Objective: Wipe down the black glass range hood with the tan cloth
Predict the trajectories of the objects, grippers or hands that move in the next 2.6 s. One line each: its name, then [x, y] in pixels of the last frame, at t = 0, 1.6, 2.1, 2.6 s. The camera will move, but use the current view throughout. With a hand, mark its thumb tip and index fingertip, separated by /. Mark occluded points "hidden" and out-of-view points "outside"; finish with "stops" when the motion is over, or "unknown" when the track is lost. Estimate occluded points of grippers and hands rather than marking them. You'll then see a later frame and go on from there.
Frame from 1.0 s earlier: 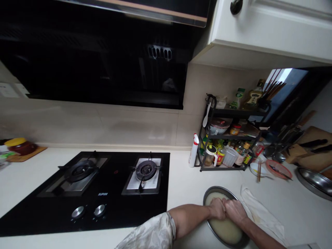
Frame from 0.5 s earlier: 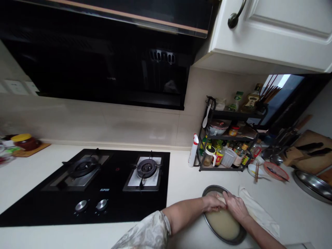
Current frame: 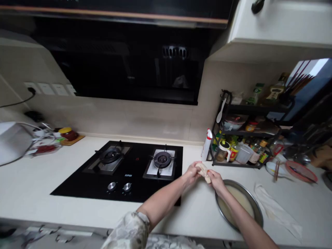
tan cloth: [203, 172] [140, 168] [199, 95] [183, 70]
left hand: [204, 169]/[201, 162] [139, 160]/[139, 159] [127, 163]/[129, 164] [118, 167]/[119, 173]
right hand: [205, 170]/[206, 175] [145, 162]/[143, 161] [197, 94]/[199, 95] [163, 65]/[169, 62]

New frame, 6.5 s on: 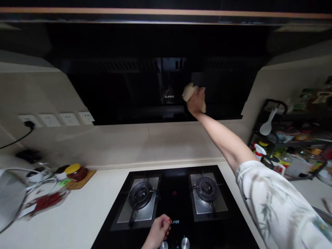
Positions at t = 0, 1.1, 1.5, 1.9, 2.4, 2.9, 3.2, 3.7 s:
tan cloth: hidden hidden [256, 63] [227, 70] [190, 81] [226, 92] [182, 98] [243, 110]

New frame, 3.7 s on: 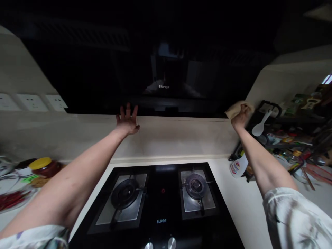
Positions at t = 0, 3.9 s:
tan cloth: [238, 109] [153, 116]
right hand: [232, 110]/[237, 103] [148, 125]/[147, 111]

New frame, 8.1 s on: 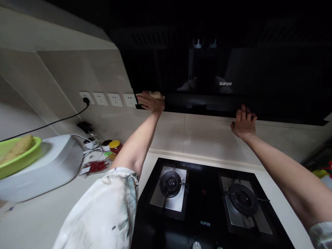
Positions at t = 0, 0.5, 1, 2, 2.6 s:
tan cloth: [154, 96] [184, 94] hidden hidden [172, 95]
left hand: [159, 99]/[143, 93] [182, 90]/[178, 86] unknown

